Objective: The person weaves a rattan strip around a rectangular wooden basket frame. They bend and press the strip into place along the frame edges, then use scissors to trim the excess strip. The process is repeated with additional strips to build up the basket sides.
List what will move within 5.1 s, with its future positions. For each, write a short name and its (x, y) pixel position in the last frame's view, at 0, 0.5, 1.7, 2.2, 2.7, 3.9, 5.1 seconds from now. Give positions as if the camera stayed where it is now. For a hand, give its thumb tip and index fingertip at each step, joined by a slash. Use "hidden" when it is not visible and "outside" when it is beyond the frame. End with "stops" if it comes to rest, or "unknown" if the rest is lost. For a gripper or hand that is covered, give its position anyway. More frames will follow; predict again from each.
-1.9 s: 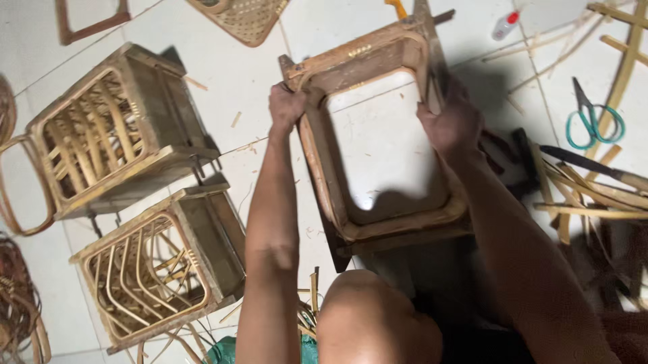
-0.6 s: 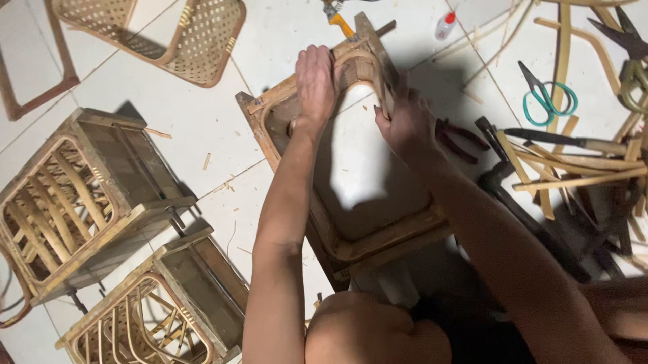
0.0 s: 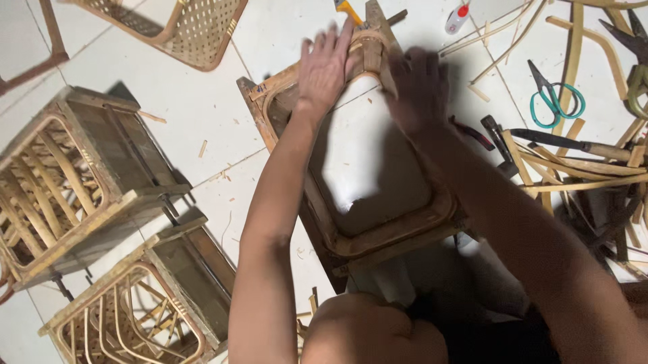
left hand: (356, 47)/(340, 10) (353, 55)/(346, 19) (339, 79)/(301, 51) (310, 137)/(246, 120) (331, 236)/(323, 226) (430, 74)/(388, 70) (273, 111)/(261, 111)
right hand: (385, 92)/(395, 60) (383, 88)/(395, 46) (382, 119)/(422, 71) (391, 111)/(419, 84) (381, 97)/(414, 66) (434, 156)/(439, 143) (390, 101)/(419, 76)

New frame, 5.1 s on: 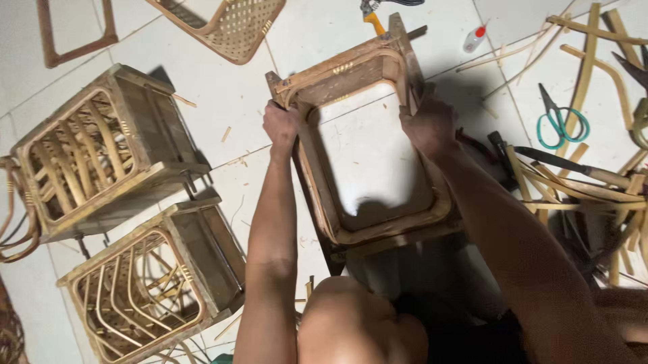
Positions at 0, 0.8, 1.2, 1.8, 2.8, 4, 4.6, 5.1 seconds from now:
rectangular wooden mold frame: (367, 147) (376, 141) (372, 143) (362, 134) (367, 144) (384, 139) (363, 149) (358, 152)
rounded rectangular rattan hoop: (369, 144) (376, 139) (374, 142) (363, 132) (368, 143) (385, 139) (363, 149) (360, 151)
left hand: (293, 106)/(283, 105) (348, 88)/(318, 42) (369, 75)/(336, 65) (328, 143)/(281, 121) (311, 98)/(268, 76) (329, 58)/(300, 41) (366, 74)/(334, 66) (365, 75)/(332, 64)
right hand: (402, 108)/(431, 88) (409, 101)/(428, 90) (405, 106)/(431, 91) (395, 101)/(429, 79) (379, 107)/(416, 71) (343, 70)/(355, 88) (402, 114)/(421, 102) (395, 111)/(408, 113)

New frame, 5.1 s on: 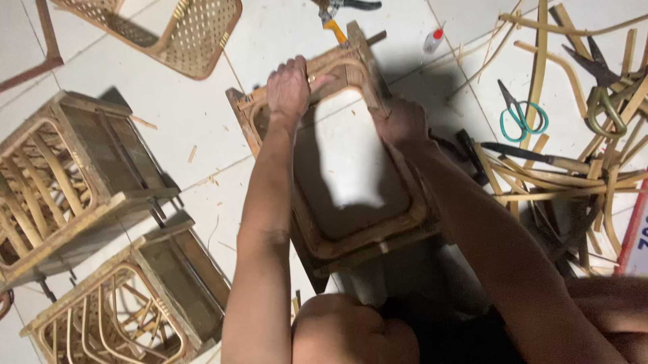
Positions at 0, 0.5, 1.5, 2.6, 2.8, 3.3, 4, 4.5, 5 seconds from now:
rectangular wooden mold frame: (336, 157) (335, 144) (338, 142) (342, 135) (346, 142) (344, 140) (349, 150) (349, 150) (351, 142)
rounded rectangular rattan hoop: (338, 156) (335, 142) (340, 140) (344, 135) (348, 142) (346, 142) (349, 152) (351, 152) (351, 144)
left hand: (334, 78)/(299, 69) (353, 253)/(344, 241) (388, 69)/(388, 100) (400, 64)/(379, 55) (379, 69)/(356, 51) (333, 67)/(327, 61) (345, 64)/(336, 65) (359, 64)/(350, 67) (364, 42)/(364, 51)
right hand: (369, 112)/(382, 112) (374, 121)/(404, 104) (411, 143)/(424, 150) (391, 115)/(406, 110) (392, 113)/(406, 112) (390, 114)/(406, 112) (386, 106)/(402, 106) (387, 108)/(403, 101) (388, 106)/(407, 86)

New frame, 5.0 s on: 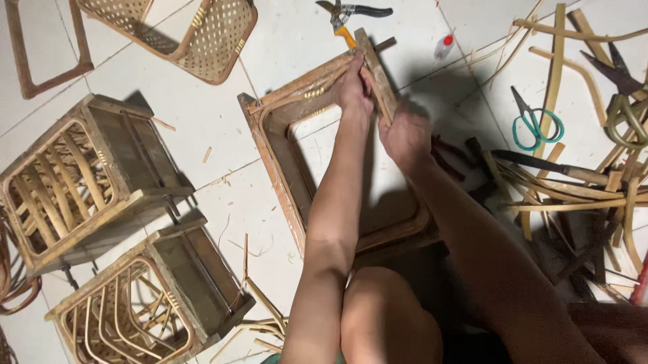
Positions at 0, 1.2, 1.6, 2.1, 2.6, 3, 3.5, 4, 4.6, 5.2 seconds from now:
rectangular wooden mold frame: (344, 157) (350, 176) (348, 163) (328, 175) (337, 187) (342, 183) (351, 169) (329, 172) (352, 180) (361, 179)
rounded rectangular rattan hoop: (344, 159) (351, 177) (349, 160) (329, 160) (346, 154) (562, 12) (588, 18) outside (631, 50) (631, 50)
rounded rectangular rattan hoop: hidden hidden hidden hidden hidden hidden hidden hidden outside (379, 23)
left hand: (360, 56)/(361, 65) (352, 87)/(322, 80) (343, 105)/(308, 62) (334, 304)/(327, 279) (347, 298)/(332, 270) (329, 249)/(283, 231) (331, 236)/(295, 221) (315, 235)/(281, 222) (334, 240)/(302, 223) (310, 214)/(291, 198)
right hand: (381, 122)/(402, 103) (381, 130)/(406, 126) (380, 130)/(404, 109) (370, 143)/(377, 105) (409, 136)/(416, 89) outside outside outside outside (474, 96)/(473, 97)

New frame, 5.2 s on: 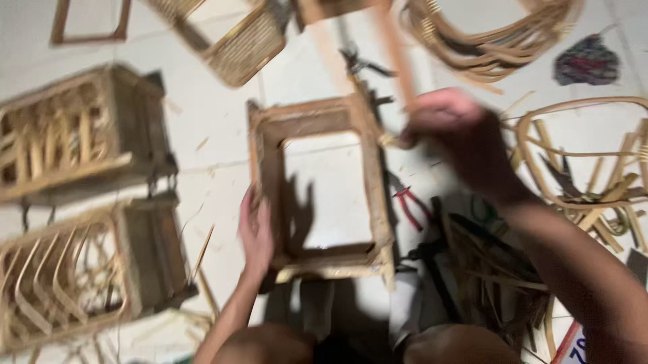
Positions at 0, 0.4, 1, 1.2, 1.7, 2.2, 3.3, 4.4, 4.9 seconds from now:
rounded rectangular rattan hoop: (359, 51) (323, 131) (341, 171) (327, 162) (325, 164) (290, 151) (308, 165) (306, 171) (307, 171)
left hand: (265, 206)/(253, 188) (247, 193)/(249, 176) (266, 219)/(254, 197) (287, 239)/(288, 222) (271, 265)/(286, 254) (280, 273)/(283, 252) (270, 265)/(280, 258) (266, 270)/(278, 255) (276, 276)/(275, 253)
right hand: (419, 131)/(419, 131) (397, 211)/(387, 200) (404, 182)/(409, 159) (391, 156)/(389, 136) (376, 145)/(397, 144) (359, 129)/(366, 122) (365, 149)/(375, 140) (362, 167)/(373, 169) (371, 184)/(377, 173)

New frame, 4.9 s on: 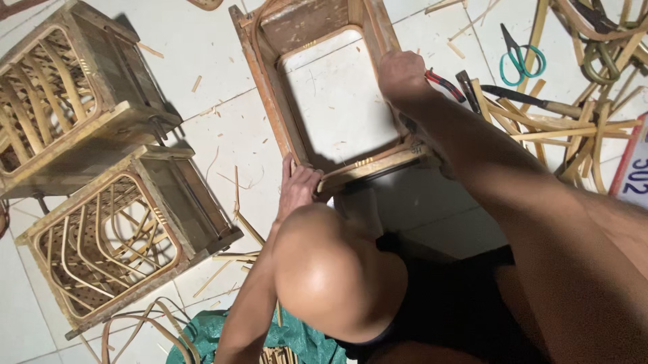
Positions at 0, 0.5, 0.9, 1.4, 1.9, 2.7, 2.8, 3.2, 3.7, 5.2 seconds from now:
rectangular wooden mold frame: (329, 89) (329, 89) (329, 89) (329, 89) (345, 77) (345, 78) (342, 81) (341, 83) (336, 79) (339, 74)
rounded rectangular rattan hoop: (330, 81) (345, 69) (353, 64) (353, 63) (348, 78) (348, 80) (346, 80) (347, 85) (341, 82) (341, 73)
left hand: (328, 192)/(321, 171) (332, 196)/(326, 176) (300, 59)/(262, 32) (288, 33)/(238, 16) (273, 41)/(258, 38) outside outside outside outside (284, 66)/(258, 50)
right hand: (396, 83)/(400, 71) outside outside (307, 2)/outside outside outside outside (382, 15)/outside (378, 33)/outside (374, 60)/(411, 13)

